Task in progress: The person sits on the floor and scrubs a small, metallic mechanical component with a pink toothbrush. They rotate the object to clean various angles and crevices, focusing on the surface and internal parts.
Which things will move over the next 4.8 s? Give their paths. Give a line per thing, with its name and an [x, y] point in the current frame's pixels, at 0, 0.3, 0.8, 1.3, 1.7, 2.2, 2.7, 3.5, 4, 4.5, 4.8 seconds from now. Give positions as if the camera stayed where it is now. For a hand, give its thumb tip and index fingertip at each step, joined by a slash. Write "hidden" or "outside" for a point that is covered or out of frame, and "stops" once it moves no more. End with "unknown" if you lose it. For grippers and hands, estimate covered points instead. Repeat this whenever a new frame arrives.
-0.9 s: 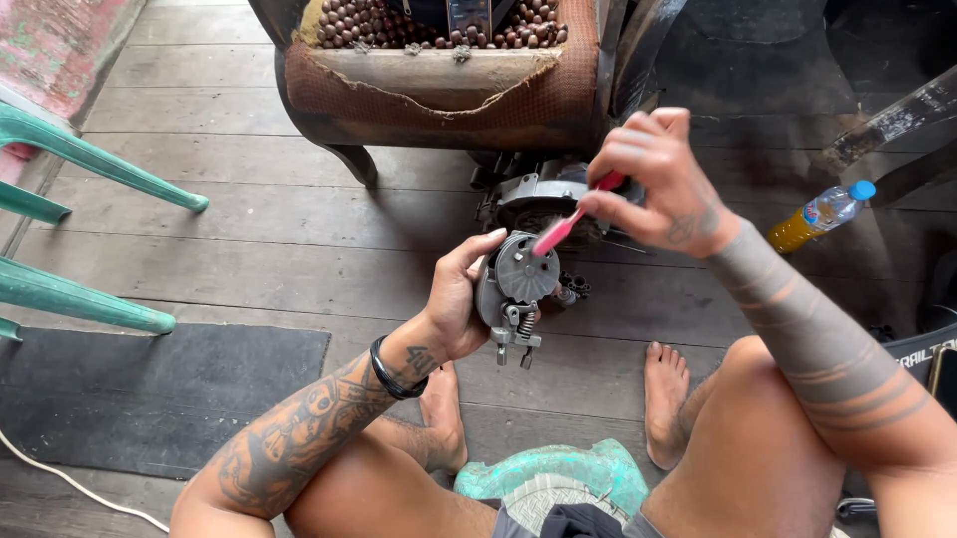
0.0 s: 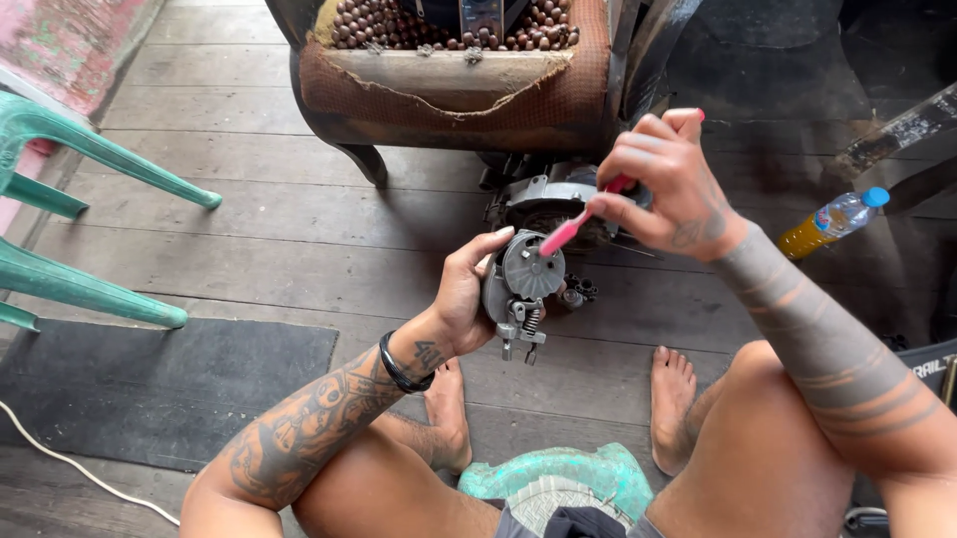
pink toothbrush: [613, 187] [632, 172] [610, 216] [629, 183] [602, 218] [628, 171] [602, 217] [628, 179] [611, 196] [602, 220] [608, 213]
left hand: [518, 228]/[548, 251] [509, 227]/[553, 257] [522, 233]/[553, 258] [520, 231]/[541, 254] [526, 237]/[545, 256] [526, 238]/[541, 259] [532, 240]/[545, 261] stops
right hand: [583, 208]/[601, 191] [598, 192]/[626, 174] [578, 240]/[601, 221] [590, 210]/[622, 187] [566, 240]/[594, 218] [587, 192]/[618, 176] [566, 238]/[593, 220] [586, 202]/[620, 183] [577, 218]/[605, 200] [566, 243]/[593, 224] [573, 237]/[598, 214]

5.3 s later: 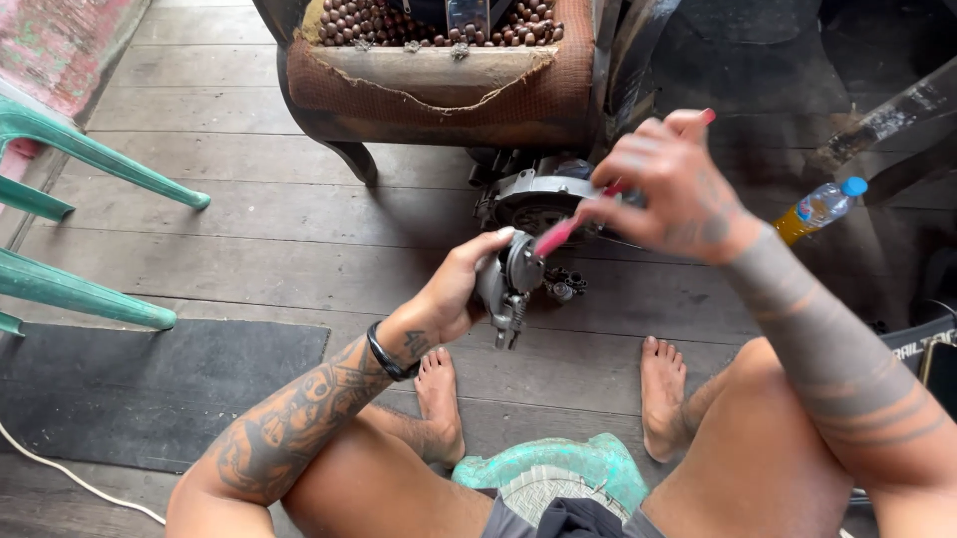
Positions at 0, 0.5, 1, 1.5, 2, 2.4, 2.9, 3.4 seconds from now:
pink toothbrush: [610, 191] [731, 152] [785, 159] [760, 162] [607, 190] [537, 260] [521, 265] [514, 284]
small gray metal carburetor with spring: [511, 281] [370, 318] outside [389, 497] [514, 325] [514, 298] [508, 308] [494, 314]
left hand: [512, 229]/[525, 254] [315, 276]/[379, 266] outside [337, 465]/[386, 436] [487, 284]/[533, 293] [488, 267]/[526, 276] [483, 275]/[522, 288] [468, 283]/[511, 296]
right hand: [575, 218]/[602, 195] [705, 143]/[719, 151] [783, 171]/[786, 197] [773, 186]/[757, 168] [596, 190]/[598, 206] [529, 257]/[544, 253] [513, 266]/[534, 251] [504, 289]/[527, 269]

